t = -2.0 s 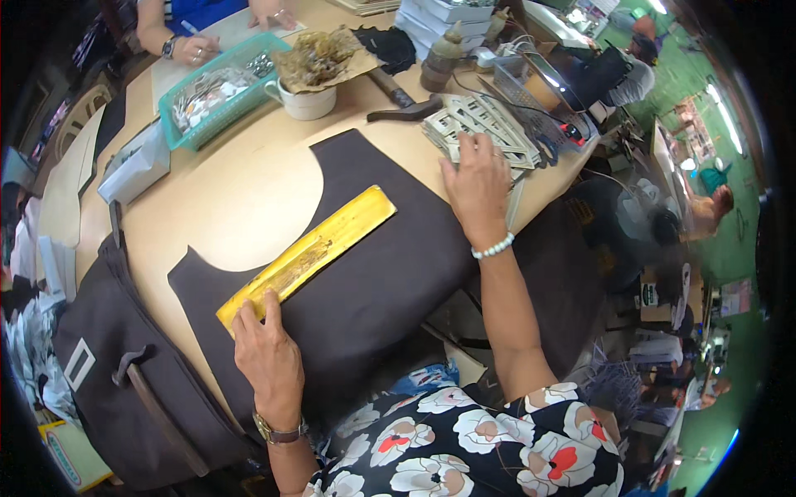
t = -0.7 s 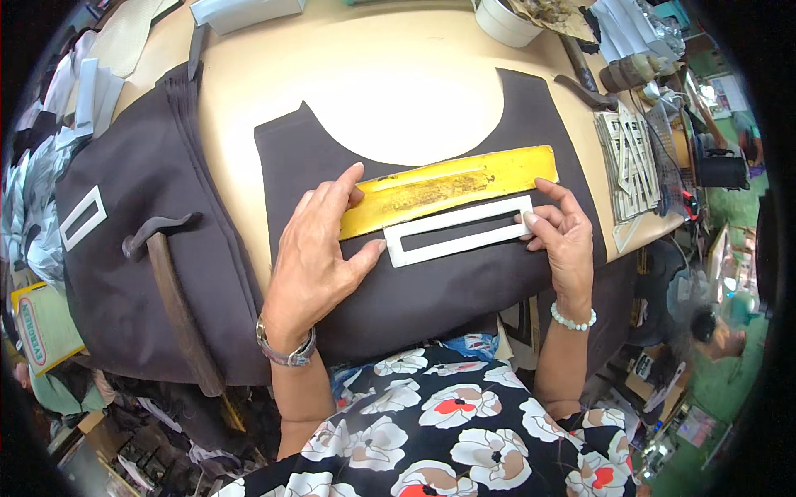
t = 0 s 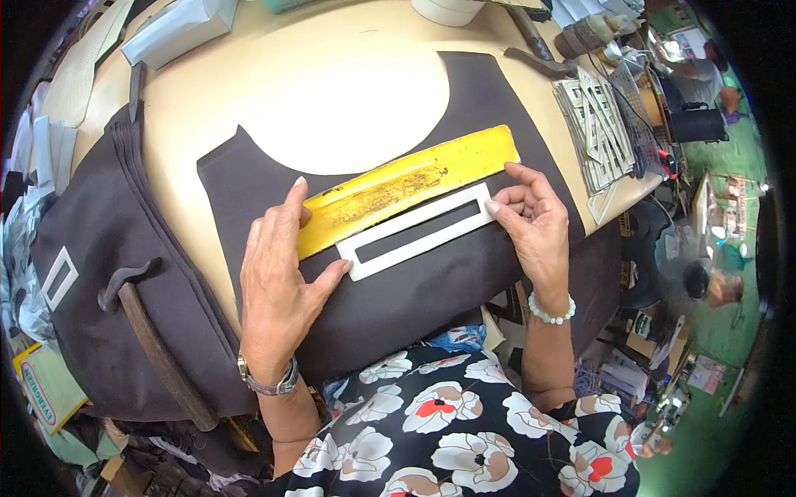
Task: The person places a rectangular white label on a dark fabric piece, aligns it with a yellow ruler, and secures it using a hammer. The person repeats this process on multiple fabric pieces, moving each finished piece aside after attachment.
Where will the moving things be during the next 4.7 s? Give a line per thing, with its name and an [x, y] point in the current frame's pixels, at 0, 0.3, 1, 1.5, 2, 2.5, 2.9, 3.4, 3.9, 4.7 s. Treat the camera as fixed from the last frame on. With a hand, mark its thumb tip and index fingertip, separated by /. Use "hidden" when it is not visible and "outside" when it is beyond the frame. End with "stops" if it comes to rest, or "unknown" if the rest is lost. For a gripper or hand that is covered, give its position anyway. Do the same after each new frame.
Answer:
white rectangular slotted label: [417, 231] [413, 230] [410, 225] [409, 207] [414, 221] [414, 225] [415, 232] [412, 233] stops
left hand: [334, 268]/[301, 181] [333, 269]/[299, 183] [330, 264]/[300, 182] [338, 262]/[350, 238] [328, 291]/[354, 253] [331, 300]/[353, 260] [331, 304]/[353, 268] [330, 307]/[351, 272] [331, 305]/[348, 270] [324, 301]/[344, 264]
right hand: [490, 204]/[504, 169] [487, 200]/[502, 167] [479, 197]/[493, 173] [488, 193]/[480, 179] [505, 211]/[527, 157] [482, 197]/[503, 163] [480, 202]/[507, 170] [479, 201]/[501, 179] [479, 202]/[499, 177] [448, 241]/[465, 181]

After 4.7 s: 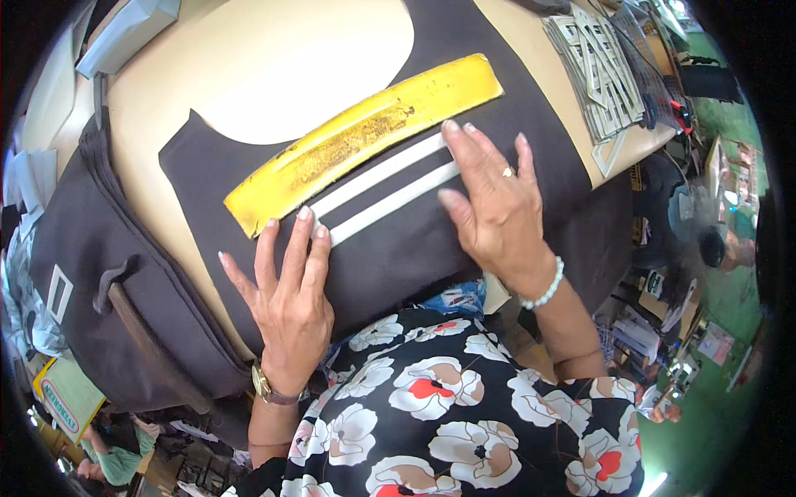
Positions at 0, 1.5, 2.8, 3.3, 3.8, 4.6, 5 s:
yellow ruler: [363, 137] [360, 126] [314, 5] stops
white rectangular slotted label: [383, 189] [382, 163] [380, 240] [160, 397] [101, 445] [64, 268] [70, 266]
dark fabric piece: [386, 242] [386, 242] [397, 223] outside [170, 426] [139, 285] [150, 283]
left hand: [301, 271]/[319, 231] [278, 233]/[293, 188] [268, 320]/[233, 296] unknown
right hand: [428, 197]/[443, 129] [460, 127]/[468, 109] [569, 135]/[566, 119] unknown

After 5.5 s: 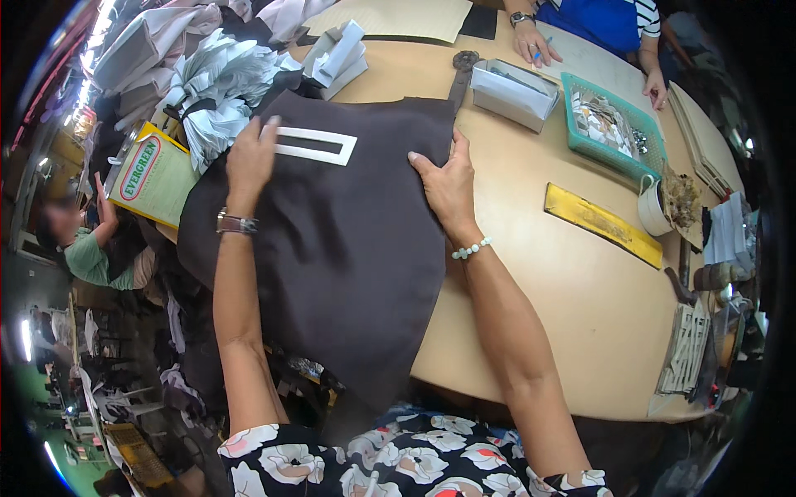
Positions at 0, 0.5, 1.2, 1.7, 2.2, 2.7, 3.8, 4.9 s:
dark fabric piece: [336, 236] [331, 244] [322, 257] [332, 257] [328, 244] [328, 231] stops
hammer with wooden handle: hidden hidden hidden hidden hidden [493, 221] [367, 235] [367, 235]
left hand: [270, 124]/[256, 121] [280, 117]/[255, 109] [313, 132]/[293, 116] [322, 130]/[294, 116] [336, 136]/[305, 117] [349, 131]/[310, 116] [325, 122]/[301, 108] [520, 365]/[536, 320]
right hand: [408, 155]/[444, 128] [404, 162]/[444, 130] [409, 156]/[442, 128] [433, 205]/[438, 200] [365, 301]/[336, 276] [495, 205]/[487, 190] [349, 321]/[321, 287] [578, 414]/[586, 409]

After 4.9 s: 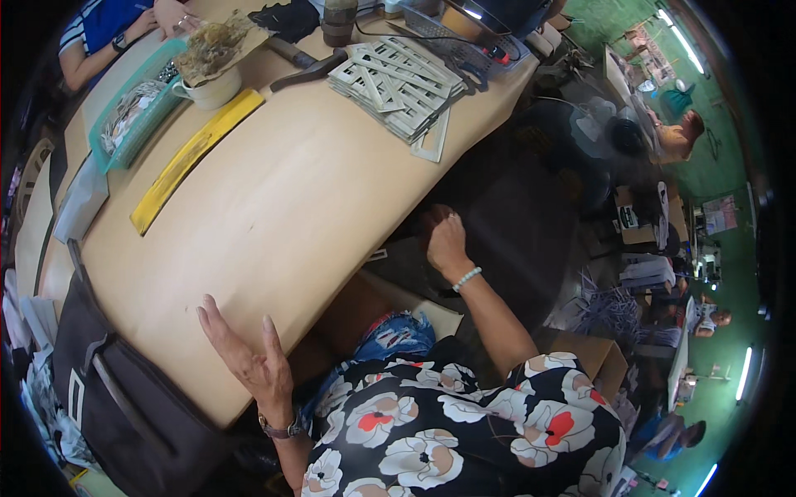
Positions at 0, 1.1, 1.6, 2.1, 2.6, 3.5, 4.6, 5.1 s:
dark fabric piece: [516, 236] [517, 237] [514, 237] [519, 223] [518, 224] [516, 227] [500, 225] [283, 240]
right hand: [424, 231]/[424, 221] [487, 189]/[484, 188] [488, 187]/[484, 188] [468, 185]/[470, 188] [464, 182]/[469, 186] [470, 182]/[468, 186] [584, 179]/[570, 170] [77, 307]/[82, 272]

